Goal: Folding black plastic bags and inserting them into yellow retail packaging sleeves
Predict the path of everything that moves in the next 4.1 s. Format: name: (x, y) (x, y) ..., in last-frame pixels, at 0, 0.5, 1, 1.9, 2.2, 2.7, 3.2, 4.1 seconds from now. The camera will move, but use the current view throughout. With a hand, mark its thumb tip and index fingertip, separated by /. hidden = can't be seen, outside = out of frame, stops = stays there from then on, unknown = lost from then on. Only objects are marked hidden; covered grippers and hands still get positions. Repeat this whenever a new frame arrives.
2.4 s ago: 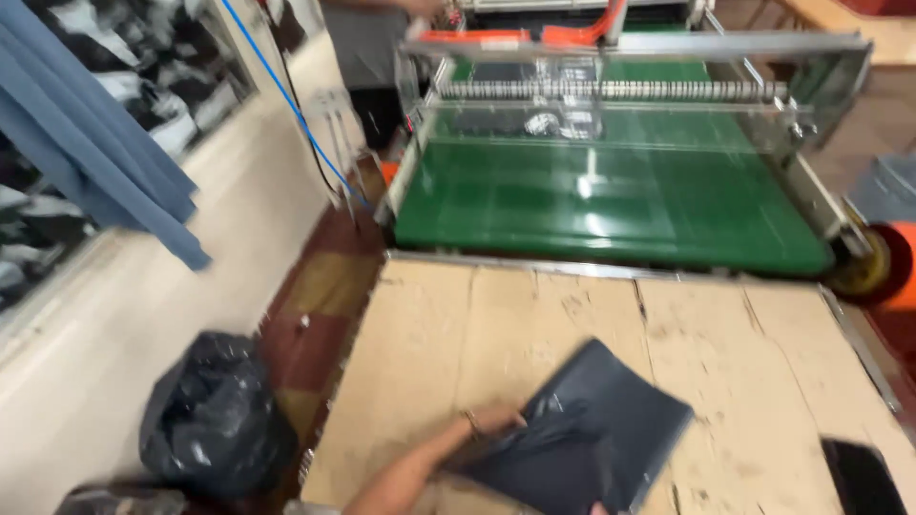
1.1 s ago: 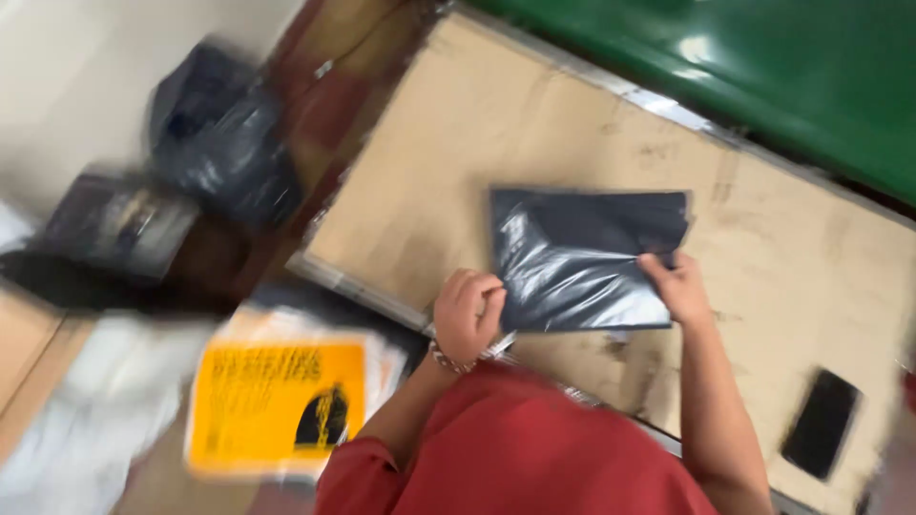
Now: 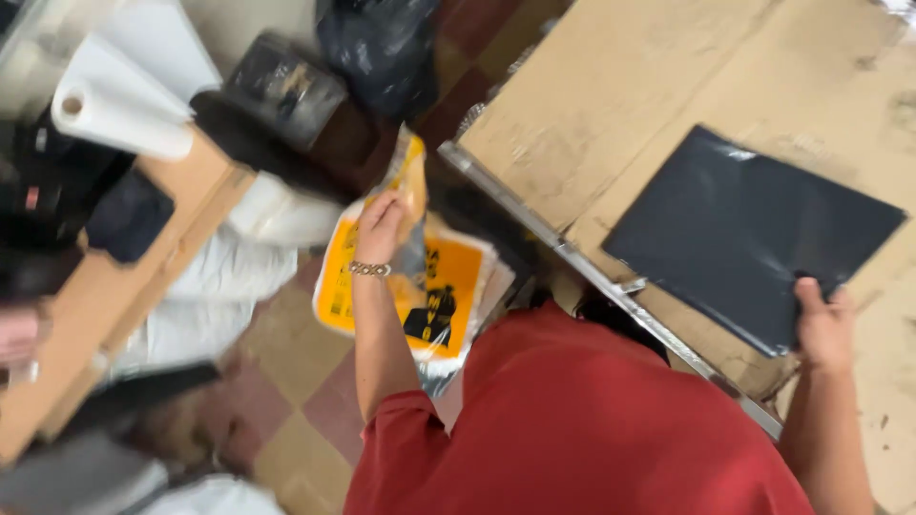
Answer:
folded black plastic bags: (751, 236) (770, 333) (758, 351) (794, 301) (786, 254) (712, 239) (716, 276) hidden
yellow printed packaging sleeve: (401, 200) (731, 105) (764, 98) (766, 83) (770, 66) (807, 58) (824, 127) (914, 246)
left hand: (401, 205)/(405, 199) (735, 185)/(735, 185) (724, 194)/(714, 194) (710, 185)/(717, 170) (656, 177)/(660, 170) (655, 134)/(659, 121) (642, 192)/(674, 174) (745, 285)/(761, 293)
right hand: (803, 280)/(803, 271) (832, 394)/(824, 381) (829, 409)/(819, 400) (871, 335)/(864, 338) (833, 300)/(837, 307) (822, 183)/(823, 192) (830, 244)/(817, 262) (780, 310)/(720, 294)

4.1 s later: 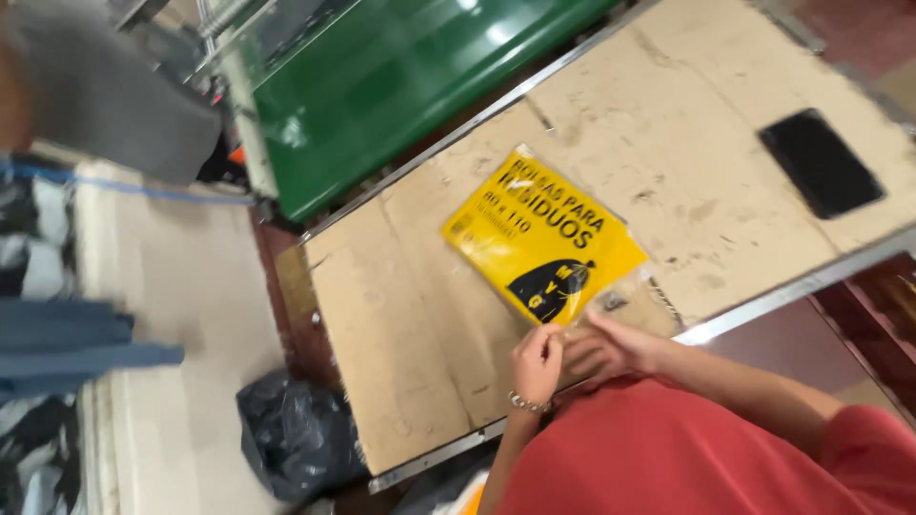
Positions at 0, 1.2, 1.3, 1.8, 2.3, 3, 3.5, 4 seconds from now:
yellow printed packaging sleeve: (544, 240) outside outside outside hidden hidden hidden hidden
left hand: (552, 336)/(561, 329) (606, 362)/(620, 364) (602, 358)/(613, 358) (549, 332)/(555, 326) (471, 324)/(473, 318) (475, 331)/(481, 319) (480, 287)/(487, 285) (445, 178)/(448, 179)

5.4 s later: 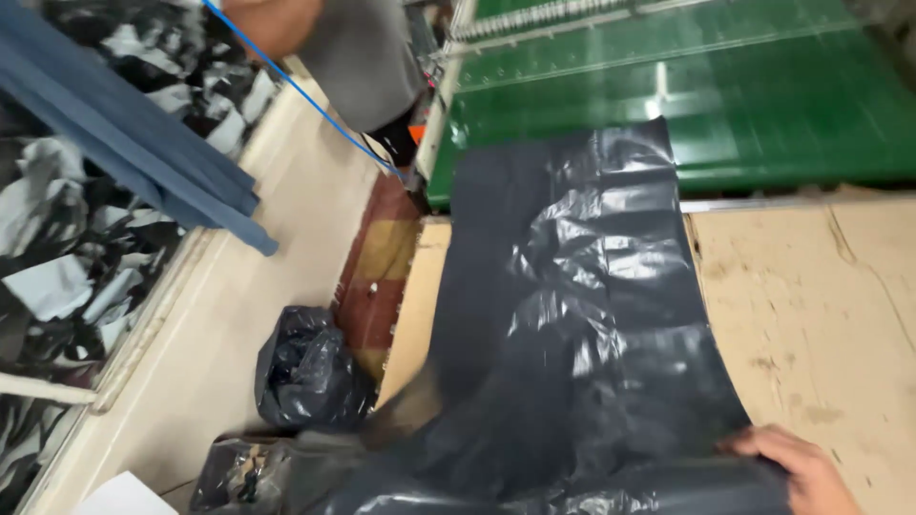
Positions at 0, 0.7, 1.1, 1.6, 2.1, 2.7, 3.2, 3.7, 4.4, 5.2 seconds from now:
folded black plastic bags: (572, 343) (592, 296) (591, 288) (598, 289) (595, 286) (572, 297) (560, 291) (574, 317) (568, 312) (599, 344)
right hand: (742, 462)/(733, 455) (739, 365)/(745, 381) (769, 428)/(783, 457) (703, 295)/(730, 293) (652, 221)/(675, 197) (692, 254)/(667, 247) (607, 273)/(604, 238) (668, 233)/(671, 225) (712, 439)/(725, 422) (683, 289)/(703, 303)

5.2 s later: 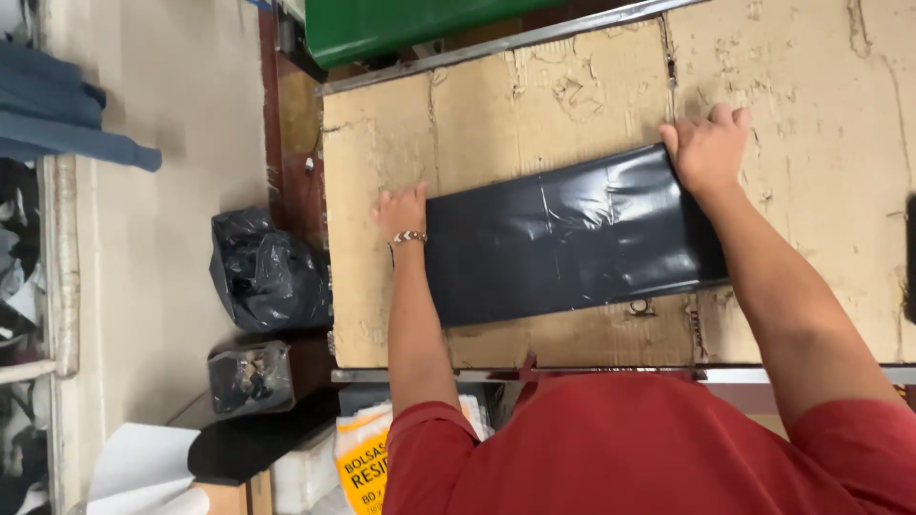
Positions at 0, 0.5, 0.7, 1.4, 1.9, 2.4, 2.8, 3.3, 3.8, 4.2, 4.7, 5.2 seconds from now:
folded black plastic bags: (558, 240) (570, 237) (557, 240) (592, 285) (625, 259) (622, 304) (544, 267) (546, 271) (549, 275) (594, 311) (625, 333) (634, 332)
yellow printed packaging sleeve: (366, 469) (366, 469) (366, 469) (366, 469) (366, 469) (366, 469) (366, 469) (386, 504) outside (328, 279) (447, 189) (441, 205)
left hand: (426, 181)/(414, 195) (542, 240)/(527, 198) (479, 303)/(444, 255) (529, 289)/(528, 289) (527, 258)/(519, 262) (593, 270)/(590, 266) (440, 414)/(440, 407) (448, 454)/(455, 461) (334, 502)/(333, 493) (434, 260)/(435, 254) (509, 241)/(500, 234) (517, 259)/(505, 240)
right hand: (656, 125)/(679, 136) (553, 224)/(566, 176) (639, 204)/(682, 154) (572, 374)/(569, 366) (640, 340)/(644, 337) (691, 283)/(712, 206) (591, 258)/(596, 239) (586, 268)/(589, 258) (588, 275)/(591, 265) (650, 314)/(650, 307) (681, 344)/(683, 340) (692, 344)/(692, 325)

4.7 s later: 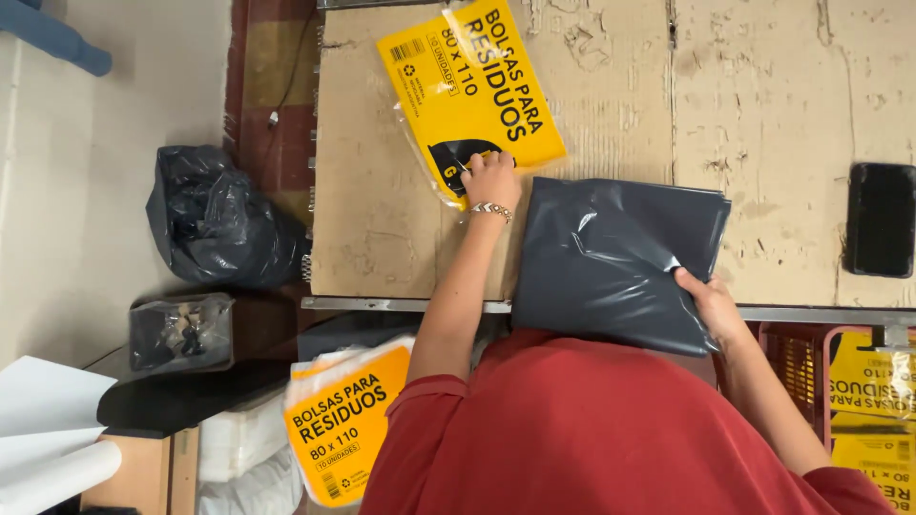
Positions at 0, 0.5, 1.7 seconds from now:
folded black plastic bags: (620, 263) (627, 264) (580, 214)
left hand: (513, 176)/(506, 168) (520, 192)/(511, 174) (458, 204)/(455, 188)
right hand: (673, 270)/(672, 270) (682, 270)/(679, 260) (612, 246)/(611, 258)

